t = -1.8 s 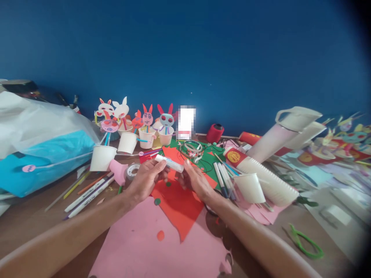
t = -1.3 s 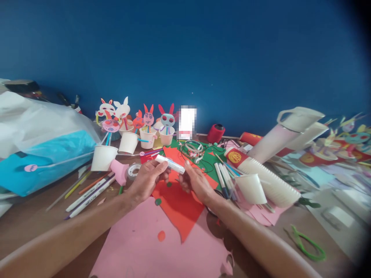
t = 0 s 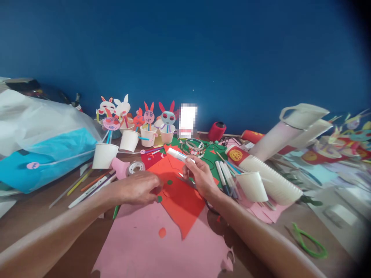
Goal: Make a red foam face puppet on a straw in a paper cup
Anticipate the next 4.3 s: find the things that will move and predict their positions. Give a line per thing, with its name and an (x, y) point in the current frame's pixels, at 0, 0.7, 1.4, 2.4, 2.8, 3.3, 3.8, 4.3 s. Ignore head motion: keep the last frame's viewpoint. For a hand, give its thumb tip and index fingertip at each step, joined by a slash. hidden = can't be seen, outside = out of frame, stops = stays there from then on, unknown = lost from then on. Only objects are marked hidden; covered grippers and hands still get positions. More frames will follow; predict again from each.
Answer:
white glue tube: (180, 157) (182, 156) (186, 163) (180, 170) stops
small green foam circle: (159, 199) (163, 182) (168, 166) hidden hidden hidden hidden hidden
left hand: (155, 195)/(155, 197) (158, 191)/(159, 194) (167, 168)/(171, 163) (172, 170)/(174, 162) (174, 168)/(177, 164) (175, 168)/(177, 165) (176, 173)/(179, 167) (172, 174)/(176, 161)
right hand: (187, 159)/(185, 163) (189, 158)/(186, 159) (187, 166)/(185, 161) (180, 176)/(177, 169) (180, 178)/(176, 169) (181, 176)/(178, 168) (181, 175)/(178, 167) (181, 178)/(175, 168)

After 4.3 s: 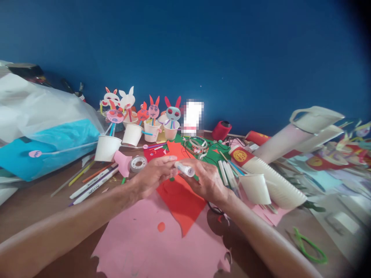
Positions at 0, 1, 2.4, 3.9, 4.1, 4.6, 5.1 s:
right hand: (185, 175)/(180, 165) (188, 170)/(185, 162) (189, 169)/(186, 160) (188, 169)/(185, 160) (189, 168)/(186, 160) (187, 172)/(183, 162) (188, 171)/(183, 162)

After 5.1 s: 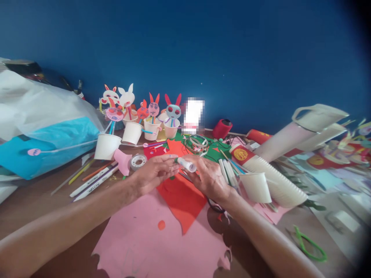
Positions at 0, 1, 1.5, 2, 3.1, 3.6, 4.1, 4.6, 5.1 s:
white glue tube: (187, 164) (197, 153) (195, 150) (172, 158) stops
left hand: (175, 170)/(180, 157) (177, 169)/(182, 160) (175, 160)/(178, 155) (179, 161)/(184, 156) (175, 156)/(180, 156) stops
right hand: (188, 170)/(183, 161) (199, 157)/(198, 149) (201, 148)/(199, 151) (183, 163)/(181, 164) (181, 164)/(180, 172) (186, 160)/(179, 175) (186, 160)/(181, 176) (185, 162)/(181, 177) (184, 163)/(182, 175)

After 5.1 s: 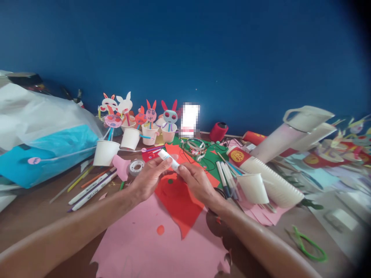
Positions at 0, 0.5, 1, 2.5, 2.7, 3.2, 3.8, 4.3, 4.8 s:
white glue tube: (170, 161) (187, 147) (158, 195) (163, 198) stops
small green foam circle: hidden (169, 156) hidden (176, 165) (176, 167) hidden hidden hidden hidden
red foam face cutout: (173, 185) (173, 185) (173, 185) (173, 185) (173, 185) (173, 185) (173, 185) (173, 183) (173, 171)
left hand: (172, 159)/(176, 161) (163, 152)/(169, 147) (129, 127)/(146, 128) (163, 148)/(179, 156) (164, 149)/(179, 157) (172, 161)/(179, 164) (171, 185)/(170, 178) (170, 192)/(169, 182) (173, 174)/(175, 164)
right hand: (181, 167)/(179, 179) (192, 156)/(191, 167) (166, 200)/(172, 197) (183, 169)/(180, 166) (182, 169)/(181, 167) (188, 164)/(187, 165) (189, 162)/(188, 164) (189, 162)/(188, 165) (192, 156)/(193, 158)

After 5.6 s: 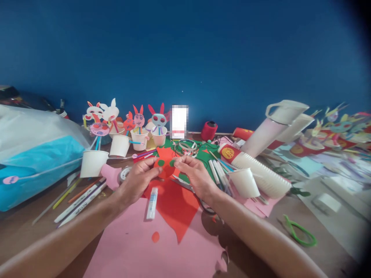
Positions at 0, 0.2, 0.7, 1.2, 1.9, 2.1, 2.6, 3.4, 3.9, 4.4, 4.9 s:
small green foam circle: (173, 163) (172, 164) (171, 164) (171, 165) (171, 165) (170, 167) (170, 169) (171, 169) (172, 169) (169, 171) hidden
red foam face cutout: (166, 168) (166, 169) (166, 168) (167, 169) (168, 171) (167, 171) (165, 173) (165, 176) stops
left hand: (166, 169)/(168, 161) (167, 169)/(169, 161) (167, 170)/(170, 162) (168, 171)/(172, 162) (169, 172)/(172, 164) (168, 173)/(171, 165) (169, 171)/(167, 169) (169, 171)/(166, 172) (161, 165)/(165, 165) (170, 176)/(167, 177) (170, 178)/(164, 181)
right hand: (176, 163)/(177, 167) (176, 163)/(178, 167) (175, 164)/(177, 168) (176, 164)/(177, 169) (175, 165)/(177, 169) (174, 166)/(177, 169) (172, 169)/(174, 172) (172, 167)/(174, 174) (175, 167)/(176, 171) (172, 169)/(174, 173) (171, 171)/(172, 176)

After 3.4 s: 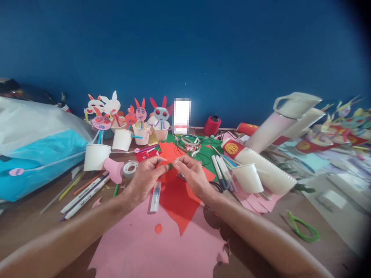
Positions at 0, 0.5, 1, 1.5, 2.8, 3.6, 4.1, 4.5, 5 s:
small green foam circle: (174, 163) (174, 163) (171, 166) hidden (170, 167) (170, 164) (165, 161) (161, 158) (156, 155)
red foam face cutout: (168, 170) (169, 169) (169, 170) (169, 171) (167, 172) (166, 170) (166, 170) (164, 169) (153, 159)
left hand: (172, 166)/(168, 166) (164, 159)/(167, 159) (172, 171)/(169, 171) (173, 172)/(167, 175) (170, 170)/(168, 173) (171, 167)/(170, 169) (171, 167)/(169, 170) (170, 165)/(170, 166) (159, 152)/(158, 152)
right hand: (175, 161)/(176, 168) (177, 161)/(178, 165) (174, 163)/(176, 167) (174, 165)/(174, 170) (179, 160)/(175, 169) (173, 166)/(175, 171) (174, 165)/(175, 170) (172, 165)/(172, 169) (188, 150)/(185, 154)

